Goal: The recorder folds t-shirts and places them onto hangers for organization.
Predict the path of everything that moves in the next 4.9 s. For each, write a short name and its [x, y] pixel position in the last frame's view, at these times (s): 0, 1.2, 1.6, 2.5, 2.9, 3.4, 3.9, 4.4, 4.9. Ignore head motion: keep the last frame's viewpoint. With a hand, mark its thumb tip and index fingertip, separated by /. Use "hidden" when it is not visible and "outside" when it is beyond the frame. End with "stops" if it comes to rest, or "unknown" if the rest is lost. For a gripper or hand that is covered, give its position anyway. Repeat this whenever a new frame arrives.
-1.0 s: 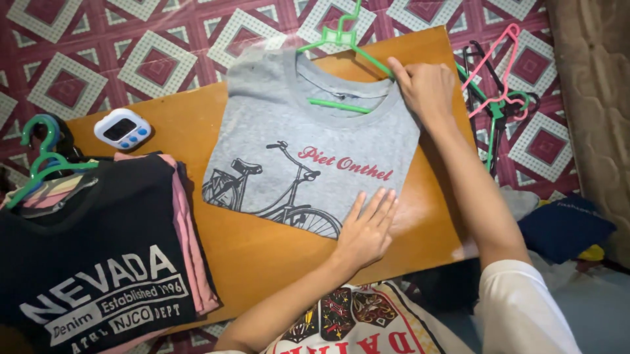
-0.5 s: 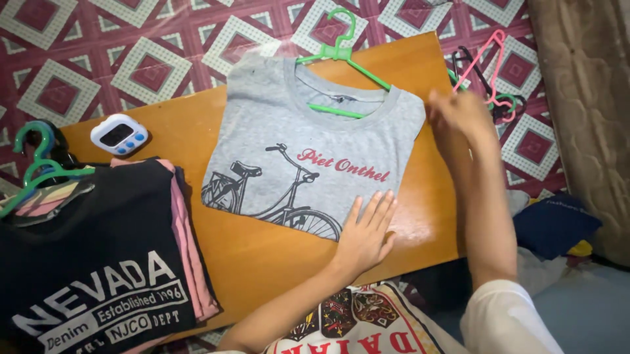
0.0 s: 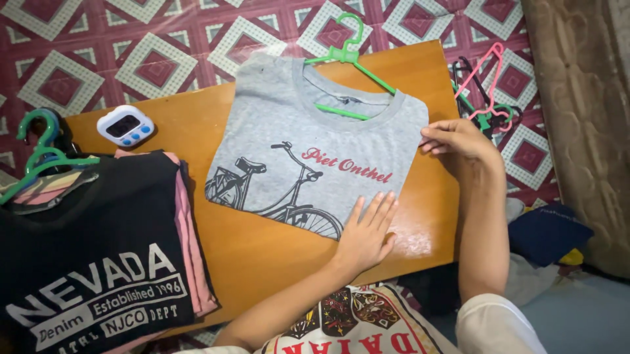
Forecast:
gray bicycle-print t-shirt on green hanger: [317, 152] [317, 168] [317, 168] [317, 168] [317, 168] [322, 177] [324, 175] [325, 168] [338, 166]
right hand: [425, 129]/[423, 135] [371, 186]/[362, 158] [364, 169]/[366, 138] [356, 197]/[350, 169] [275, 184]/[257, 161] [252, 103]/[259, 100] [245, 83]/[266, 80] [269, 148]/[255, 122] [352, 209]/[348, 181]

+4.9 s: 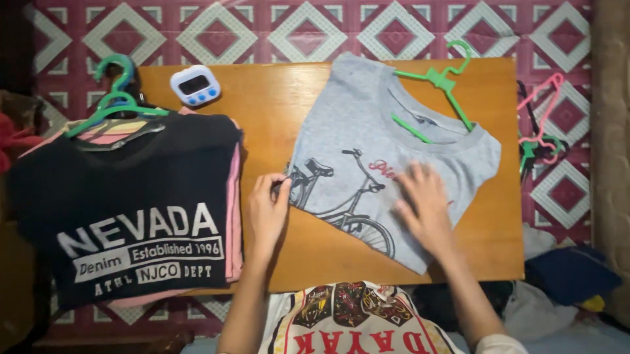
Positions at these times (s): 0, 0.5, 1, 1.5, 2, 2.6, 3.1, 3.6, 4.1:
gray bicycle-print t-shirt on green hanger: [394, 162] [402, 179] [398, 177] [393, 180] [403, 186] [373, 190] [65, 144] [139, 202] [130, 203]
left hand: [285, 183]/[281, 179] [326, 224]/[318, 206] [363, 198]/[351, 168] [387, 187]/[374, 149] [334, 221]/[299, 187] [234, 205]/[248, 156] outside [35, 267]/[38, 225] [179, 213]/[130, 206]
right hand: [392, 209]/[393, 180] [416, 191]/[420, 168] [451, 180]/[463, 159] [400, 173]/[413, 146] [461, 223]/[491, 222] [516, 182]/[502, 171] [208, 193]/[211, 143] [221, 248]/[217, 206] [199, 272]/[216, 253]

